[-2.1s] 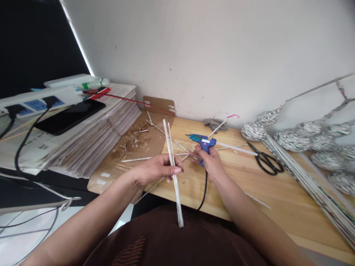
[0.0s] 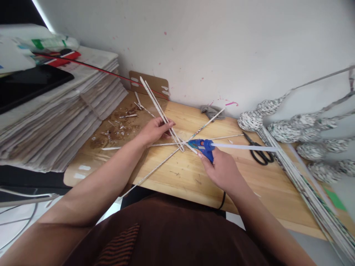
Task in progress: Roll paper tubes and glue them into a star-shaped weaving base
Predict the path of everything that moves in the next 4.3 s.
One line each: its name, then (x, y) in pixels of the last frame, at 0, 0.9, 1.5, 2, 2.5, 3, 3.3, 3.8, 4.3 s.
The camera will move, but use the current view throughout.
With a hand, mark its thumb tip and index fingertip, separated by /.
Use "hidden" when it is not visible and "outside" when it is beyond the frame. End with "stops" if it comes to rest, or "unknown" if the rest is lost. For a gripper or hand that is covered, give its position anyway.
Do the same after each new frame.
blue hot glue gun: (203, 147) (217, 130) (219, 129) (216, 130) (215, 131) (214, 132) (212, 132) (212, 133) (210, 135)
short rolled paper tube: (160, 113) (206, 85) (189, 84) (185, 86) (178, 91) (184, 96) (184, 96) (178, 114) (178, 114)
short rolled paper tube: (164, 116) (211, 101) (247, 119) (252, 124) (252, 128) (255, 133) (255, 135) (254, 141) (240, 150)
left hand: (176, 124)/(173, 125) (204, 133)/(203, 131) (196, 122)/(197, 118) (193, 120)/(195, 116) (189, 121)/(192, 114) (188, 133)/(187, 131) (187, 133)/(187, 130) (177, 131)/(180, 129) (183, 145)/(187, 144)
right hand: (201, 154)/(205, 156) (195, 137)/(201, 134) (197, 137)/(203, 134) (196, 138)/(200, 136) (195, 139)/(199, 137) (194, 141)/(198, 138) (193, 141)/(197, 140) (194, 141)/(198, 140) (194, 143)/(196, 144)

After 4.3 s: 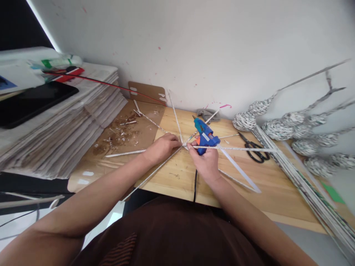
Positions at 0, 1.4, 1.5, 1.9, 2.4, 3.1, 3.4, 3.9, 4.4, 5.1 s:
blue hot glue gun: (205, 136) (214, 158) (221, 165) (236, 172) (240, 180) (254, 184) (250, 186) (336, 216) (279, 194) (224, 173)
short rolled paper tube: (233, 149) (207, 198) (207, 199) stops
left hand: (181, 148)/(185, 146) (179, 148)/(185, 148) (177, 147)/(185, 148) (176, 149)/(188, 144) (181, 152)/(187, 146) (178, 153)/(187, 146) (178, 154)/(186, 146) (178, 155)/(187, 146) (180, 157)/(186, 149) (175, 156)/(183, 150)
right hand: (191, 144)/(193, 145) (197, 172)/(201, 163) (202, 177)/(206, 171) (216, 182)/(219, 174) (229, 189)/(228, 179) (241, 209)/(240, 180) (238, 216)/(237, 180) (304, 254)/(287, 205) unknown

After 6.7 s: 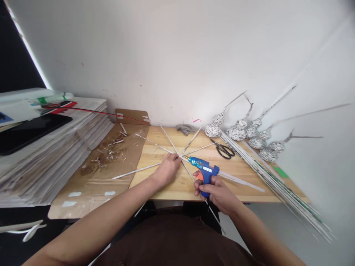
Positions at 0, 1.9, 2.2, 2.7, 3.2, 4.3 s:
blue hot glue gun: (205, 169) (133, 146) (123, 144) (118, 146) stops
right hand: (200, 187)/(196, 176) (119, 153)/(122, 153) (110, 153)/(112, 150) (107, 151)/(107, 151) (179, 162)/(179, 168) (246, 154)/(246, 155)

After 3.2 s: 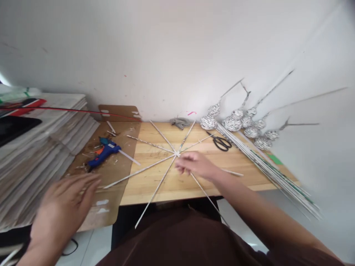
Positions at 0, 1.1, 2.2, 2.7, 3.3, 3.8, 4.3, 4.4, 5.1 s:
pair of long paper tubes: hidden hidden hidden hidden hidden (260, 146) (259, 152) (259, 151) (272, 144)
left hand: (105, 186)/(108, 181) (168, 162)/(181, 156) (175, 162)/(180, 155) (176, 162)/(180, 155) (177, 161)/(180, 156) (177, 161)/(180, 155) (177, 161)/(180, 155) (177, 161)/(180, 156) (174, 161)/(180, 156)
right hand: (176, 161)/(176, 168) (242, 145)/(243, 146) (246, 141)/(247, 140) (248, 155)/(251, 155) (247, 154)/(249, 154) (256, 149)/(256, 150) (246, 152)/(246, 152) (247, 151)/(246, 152) (273, 148)/(272, 152)

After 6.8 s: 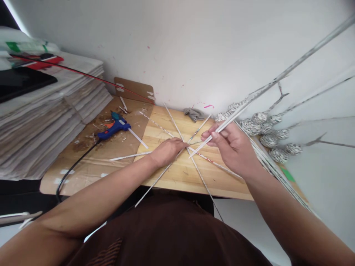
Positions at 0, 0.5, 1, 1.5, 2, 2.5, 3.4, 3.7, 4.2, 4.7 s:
blue hot glue gun: (116, 126) (116, 126) (116, 126) (116, 126) (116, 126) (116, 126) (116, 126) (116, 126) (114, 121) (116, 117)
pair of long paper tubes: (244, 107) (252, 98) (226, 111) (258, 103) (232, 130) (209, 142) (200, 155) (156, 153) (143, 176) (132, 182)
left hand: (182, 149)/(190, 146) (181, 150)/(191, 145) (183, 150)/(191, 145) (182, 149)/(189, 146) (184, 146)/(187, 138) (152, 134)/(156, 131) (146, 142)/(150, 140) (130, 145)/(134, 144) (93, 159)/(100, 155) (84, 162)/(93, 158)
right hand: (212, 134)/(210, 130) (215, 122)/(214, 121) (210, 121)/(208, 121) (238, 108)/(236, 107) (224, 129)/(223, 127) (199, 139)/(199, 136) (155, 146)/(154, 150) (143, 144)/(147, 153) (97, 125)/(103, 137) (103, 122)/(103, 130)

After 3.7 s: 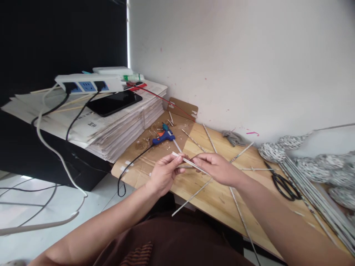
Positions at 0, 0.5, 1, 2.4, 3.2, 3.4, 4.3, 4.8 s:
blue hot glue gun: (166, 135) (164, 132) (165, 129) (201, 147) (195, 148) (196, 148) (197, 152) (194, 150)
pair of long paper tubes: (202, 171) (192, 189) (186, 192) (190, 190) (187, 190) (187, 189) (186, 191) (184, 191)
left hand: (183, 158)/(184, 157) (159, 162)/(161, 160) (155, 163)/(158, 161) (161, 141)/(166, 139) (162, 143)/(166, 141) (162, 143)/(166, 142) (161, 144)/(159, 147) (161, 145)/(159, 147)
right hand: (193, 159)/(193, 168) (155, 133)/(156, 143) (158, 131)/(157, 137) (188, 164)/(182, 151) (183, 167)/(179, 148) (185, 167)/(180, 149) (183, 171)/(181, 165) (182, 167)/(179, 160)

